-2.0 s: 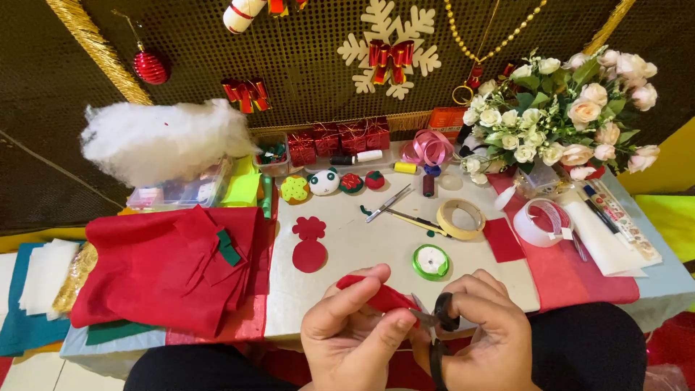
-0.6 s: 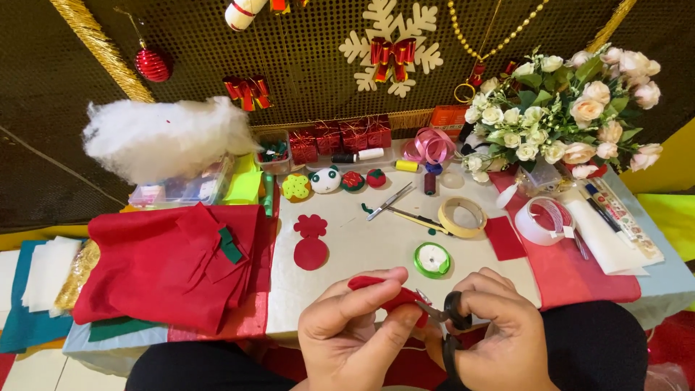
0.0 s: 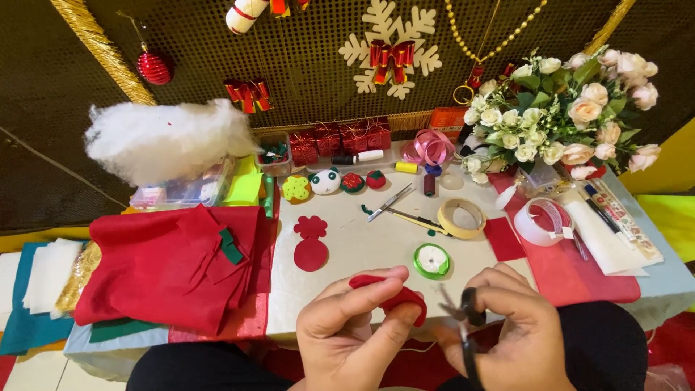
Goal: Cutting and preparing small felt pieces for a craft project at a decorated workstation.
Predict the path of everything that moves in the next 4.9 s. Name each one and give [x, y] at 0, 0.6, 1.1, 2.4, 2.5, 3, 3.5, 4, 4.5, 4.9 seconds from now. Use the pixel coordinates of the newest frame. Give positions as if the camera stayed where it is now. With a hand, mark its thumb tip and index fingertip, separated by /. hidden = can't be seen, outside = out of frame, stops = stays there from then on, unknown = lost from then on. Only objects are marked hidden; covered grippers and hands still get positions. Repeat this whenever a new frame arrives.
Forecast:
black-handled scissors: [463, 320] [449, 323] [461, 324] [496, 330] [532, 326] [542, 323] [488, 304] [434, 319] stops
red felt piece: [396, 296] [400, 300] [402, 302] [414, 308] [422, 309] [428, 300] [402, 284] [398, 286] [390, 291] [388, 291]
left hand: [416, 311]/[398, 282] [419, 315]/[405, 286] [422, 318]/[407, 288] [434, 324]/[427, 296] [439, 325]/[436, 285] [435, 320]/[446, 303] [414, 297]/[411, 270] [410, 301]/[400, 274] [406, 306]/[394, 290] [404, 306]/[392, 289]
right hand: [433, 325]/[472, 333] [438, 329]/[463, 336] [429, 335]/[471, 342] [454, 350]/[468, 301] [455, 338]/[498, 304] [459, 306]/[510, 293] [433, 319]/[461, 286] [397, 328]/[428, 337] [403, 333]/[435, 340] [405, 328]/[433, 340]

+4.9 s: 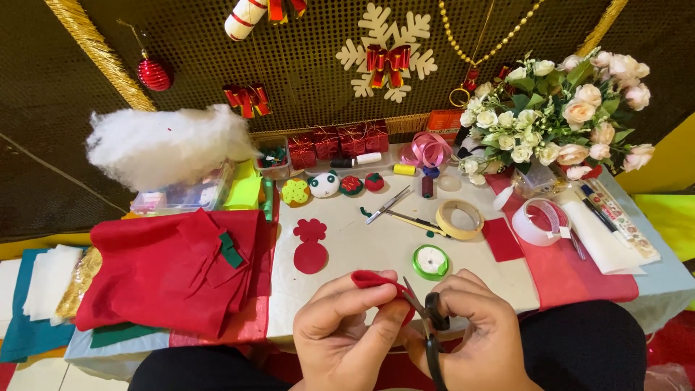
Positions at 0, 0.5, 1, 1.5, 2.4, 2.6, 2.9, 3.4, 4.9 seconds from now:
black-handled scissors: [428, 320] [441, 323] [441, 327] [477, 321] [492, 323] [478, 324] [475, 324] [471, 323] [496, 316]
red felt piece: [387, 291] [390, 295] [396, 297] [402, 300] [414, 308] [408, 311] [405, 313] [403, 316] [415, 308]
left hand: [402, 306]/[390, 289] [403, 310]/[393, 295] [413, 315]/[403, 301] [418, 317]/[403, 286] [421, 324]/[423, 300] [416, 329]/[421, 308] [413, 329]/[422, 309] [415, 331]/[418, 308] [409, 311]/[413, 297]
right hand: [404, 328]/[432, 339] [415, 323]/[450, 338] [410, 332]/[458, 343] [436, 325]/[475, 328] [432, 315]/[474, 295] [421, 326]/[455, 302] [421, 328]/[454, 305] [420, 326]/[450, 305] [421, 320]/[472, 292]

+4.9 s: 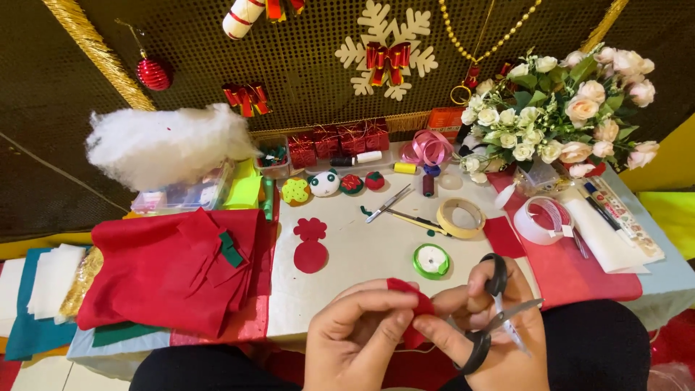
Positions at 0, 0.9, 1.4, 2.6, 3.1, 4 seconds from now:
black-handled scissors: [495, 317] [459, 315] [458, 318] [473, 324] [480, 325] [491, 323]
red felt piece: [414, 308] [415, 316] [418, 320] [428, 329] [426, 330] [432, 334]
left hand: [407, 312]/[411, 298] [415, 316]/[415, 302] [416, 324]/[423, 317] [425, 335]/[440, 326] [424, 338]/[439, 329] [427, 347]/[446, 336]
right hand: [420, 320]/[471, 292] [430, 328]/[477, 324] [440, 331]/[482, 323] [442, 337]/[510, 329] [461, 340]/[518, 333] [468, 344]/[524, 329]

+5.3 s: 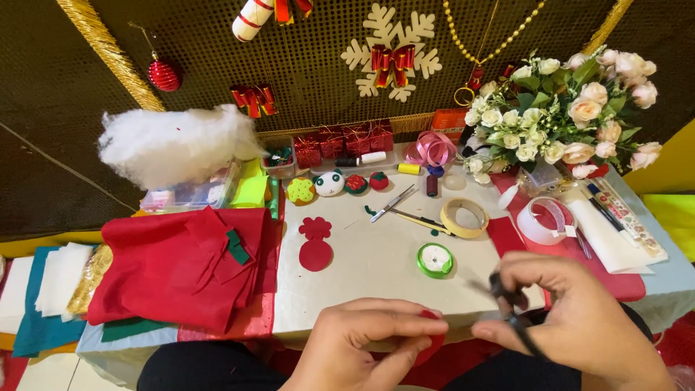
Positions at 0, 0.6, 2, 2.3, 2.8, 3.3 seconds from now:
black-handled scissors: [507, 311] [506, 311] [530, 315] [519, 304] [527, 320] [514, 360]
red felt piece: [431, 332] [426, 301] [440, 297] [439, 316] [434, 304] [421, 298]
left hand: [423, 341]/[444, 327] [422, 321]/[435, 292] [436, 319]/[398, 266] [428, 321]/[395, 269] [445, 346]/[436, 294] [416, 314]/[416, 295]
right hand: [474, 332]/[520, 312] [436, 323]/[478, 290] [451, 300]/[503, 286] [449, 314]/[486, 298] [449, 309]/[488, 291] [431, 330]/[491, 318]

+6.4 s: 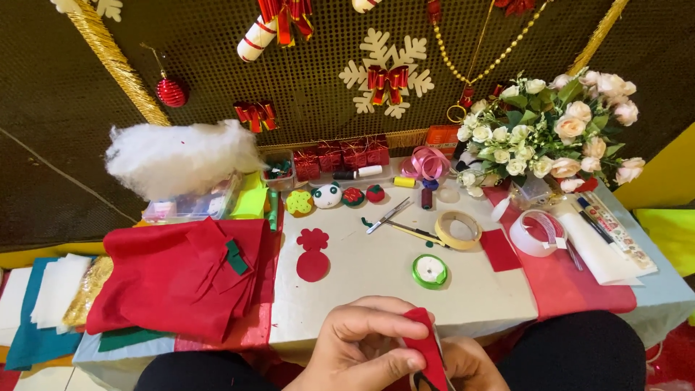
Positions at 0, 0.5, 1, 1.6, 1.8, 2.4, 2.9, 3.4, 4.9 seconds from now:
black-handled scissors: hidden hidden [449, 371] [421, 284] [423, 273] [425, 273] [419, 272] [421, 276] [423, 268]
red felt piece: [426, 343] [434, 350] [431, 347] [379, 278] [384, 270] [387, 280] [377, 285] [380, 288] [373, 282]
red felt half-circle: hidden hidden hidden [369, 277] [354, 271] [294, 258] stops
left hand: [420, 359]/[424, 330] [429, 363]/[435, 338] [427, 359]/[432, 336] [384, 290]/[372, 259] [354, 275]/[347, 252] [385, 292]/[372, 259] [380, 294]/[383, 282] [377, 294]/[378, 294] [369, 285]/[368, 275]

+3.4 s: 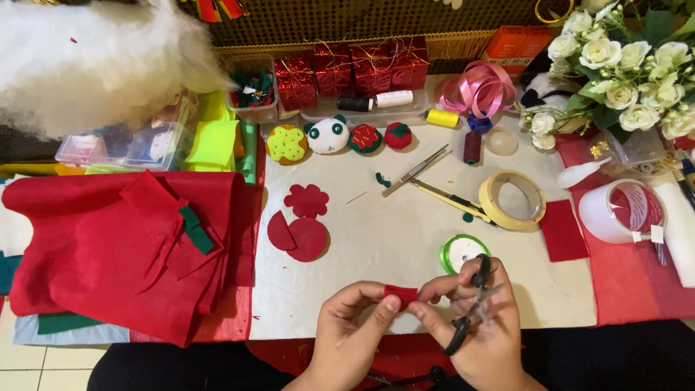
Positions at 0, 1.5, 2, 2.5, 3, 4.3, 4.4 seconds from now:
black-handled scissors: [474, 306] [484, 303] [479, 251] [455, 262] [445, 245] [424, 242] [424, 242]
red felt piece: [401, 295] [393, 292] [357, 262] [367, 270] [387, 274] [399, 293] [399, 297]
green ribbon spool: [465, 254] [465, 254] [482, 240] stops
left hand: [395, 302]/[396, 298] [387, 297]/[386, 279] [348, 265]/[333, 254] [357, 277]/[339, 266] [382, 284]/[388, 277] [398, 298]/[401, 292] [397, 303]/[400, 296]
right hand: [416, 310]/[457, 280] [428, 320]/[456, 282] [482, 274]/[491, 232] [437, 300]/[464, 208] [437, 274]/[459, 238] [415, 295]/[419, 297] [413, 304]/[417, 298]

